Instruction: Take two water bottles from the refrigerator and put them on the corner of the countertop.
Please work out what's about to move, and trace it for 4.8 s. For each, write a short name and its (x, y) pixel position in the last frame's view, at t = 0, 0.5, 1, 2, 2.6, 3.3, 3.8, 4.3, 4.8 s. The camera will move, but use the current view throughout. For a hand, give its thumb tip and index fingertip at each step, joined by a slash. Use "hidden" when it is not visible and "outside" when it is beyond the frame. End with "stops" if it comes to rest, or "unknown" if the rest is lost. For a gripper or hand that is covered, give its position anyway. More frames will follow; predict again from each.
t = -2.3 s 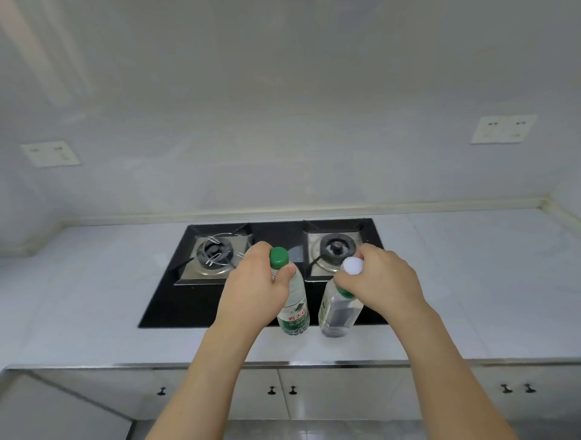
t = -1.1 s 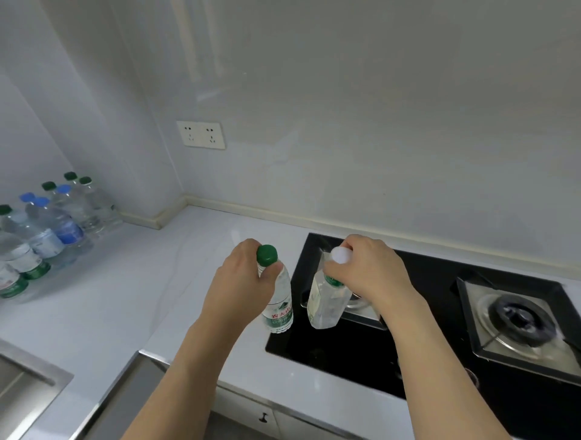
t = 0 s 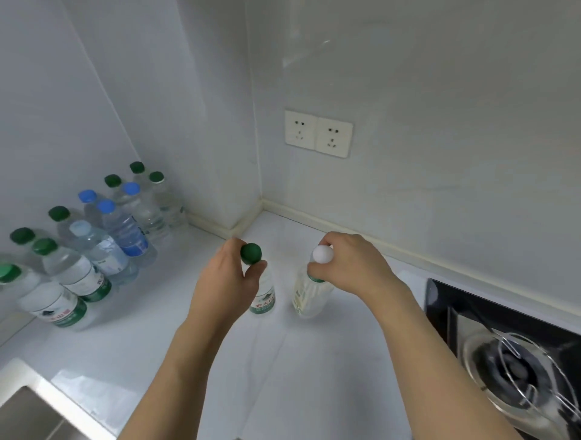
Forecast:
green-capped water bottle with white and green label: (259, 284) (173, 271) (175, 245) (174, 226) (175, 227) (163, 224) (163, 224) hidden hidden
clear bottle with white cap and green neck band: (312, 287) (218, 263) (195, 231) (188, 215) (188, 216) (183, 207) (183, 207) hidden hidden
left hand: (261, 256)/(248, 251) (157, 242)/(145, 238) (154, 219)/(148, 214) (154, 203)/(149, 198) (160, 209)/(149, 199) (190, 209)/(179, 184) (313, 237)/(313, 211) (564, 371)/(575, 329) unknown
right hand: (313, 267)/(320, 255) (204, 242)/(214, 233) (181, 211)/(186, 205) (173, 197)/(173, 189) (172, 199)/(171, 183) (227, 223)/(232, 200) (346, 261)/(357, 236) outside unknown

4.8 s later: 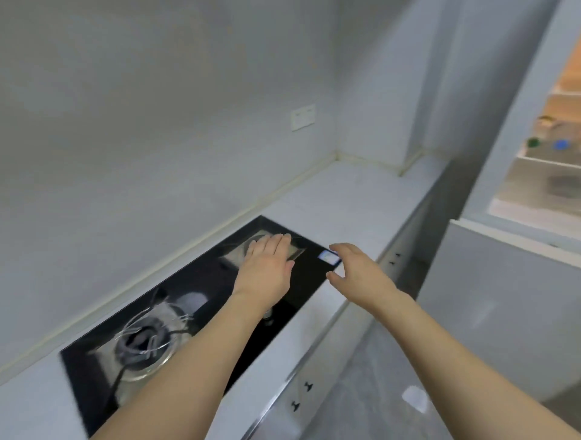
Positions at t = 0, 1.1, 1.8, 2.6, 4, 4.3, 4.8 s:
white-capped water bottle with blue label: hidden outside outside outside outside outside (549, 144)
left hand: (292, 258)/(287, 231) (498, 167)/(501, 149) outside outside outside outside (575, 113)/(552, 114)
right hand: (330, 269)/(330, 243) (524, 187)/(533, 173) outside outside outside outside outside

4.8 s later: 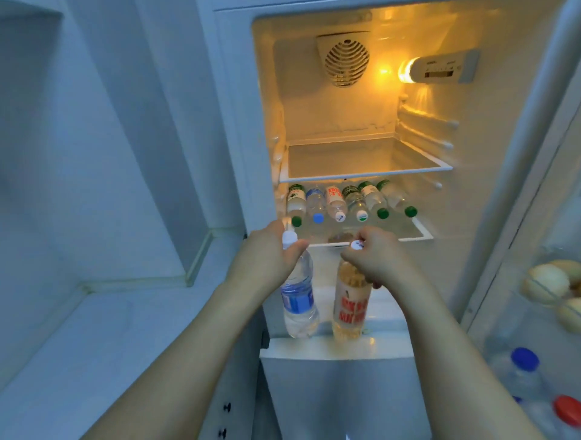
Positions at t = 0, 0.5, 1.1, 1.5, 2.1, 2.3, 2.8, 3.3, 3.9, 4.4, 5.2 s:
white-capped water bottle with blue label: (298, 290) (203, 397) outside hidden hidden hidden hidden hidden hidden hidden hidden
amber drink bottle with red-lettered label: (351, 295) (260, 357) outside outside hidden hidden hidden hidden hidden hidden hidden
left hand: (305, 236)/(282, 243) (191, 345)/(169, 359) outside unknown
right hand: (345, 250)/(353, 252) (249, 334)/(253, 325) outside unknown

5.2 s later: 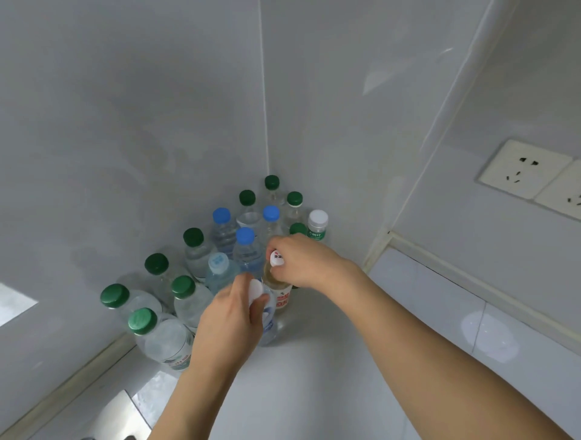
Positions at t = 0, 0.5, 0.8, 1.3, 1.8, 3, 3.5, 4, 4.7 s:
white-capped water bottle with blue label: (264, 314) (260, 305) (261, 302) (243, 289) (243, 289) hidden hidden hidden hidden
amber drink bottle with red-lettered label: (278, 285) (278, 282) (277, 280) (269, 262) (269, 262) hidden hidden hidden hidden
left hand: (263, 289)/(252, 283) (258, 286)/(246, 275) (257, 279)/(244, 262) (315, 284)/(309, 259) (533, 353)/(523, 310) unknown
right hand: (276, 265)/(270, 257) (271, 261)/(268, 252) (275, 267)/(269, 236) (362, 288)/(367, 251) outside unknown

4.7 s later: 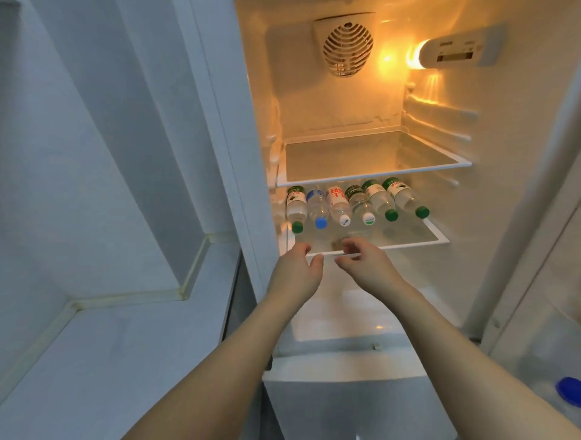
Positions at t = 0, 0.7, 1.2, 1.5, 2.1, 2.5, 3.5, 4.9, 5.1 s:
green-capped water bottle with white and green label: (296, 208) (296, 208) (297, 206) (297, 205) (301, 221) (306, 234) (301, 268) hidden hidden
blue-capped water bottle with blue label: (318, 207) (318, 207) (318, 206) (319, 206) (326, 219) (347, 232) (360, 259) outside hidden
left hand: (319, 251)/(310, 243) (297, 224)/(298, 234) (299, 218)/(298, 234) (298, 219)/(302, 231) (308, 238)/(307, 249) (310, 247)/(299, 249) (297, 226)/(290, 233) unknown
right hand: (335, 256)/(340, 242) (325, 223)/(326, 230) (322, 216)/(322, 226) (323, 218)/(322, 227) (335, 236)/(334, 243) (368, 241)/(375, 243) (354, 217)/(368, 214) outside unknown

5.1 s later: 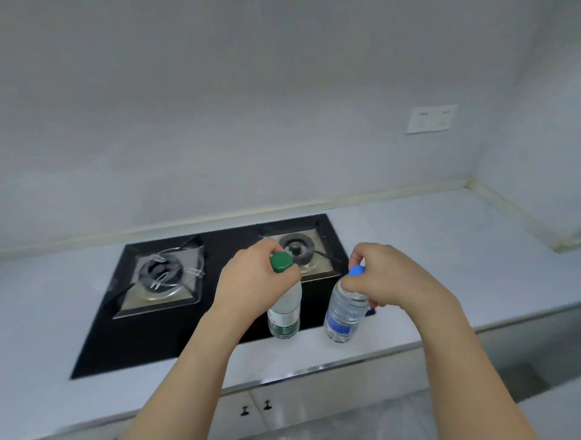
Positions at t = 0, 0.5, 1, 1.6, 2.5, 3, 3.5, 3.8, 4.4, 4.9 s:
green-capped water bottle with white and green label: (284, 300) (138, 328) (86, 301) outside outside outside outside outside outside outside
blue-capped water bottle with blue label: (346, 307) (198, 309) (146, 279) outside outside outside outside outside outside outside
left hand: (292, 267)/(283, 266) (142, 288)/(127, 295) (78, 273)/(64, 277) outside outside outside outside outside outside outside
right hand: (347, 282)/(354, 275) (195, 280)/(201, 272) (136, 263)/(140, 254) outside outside outside outside outside outside outside

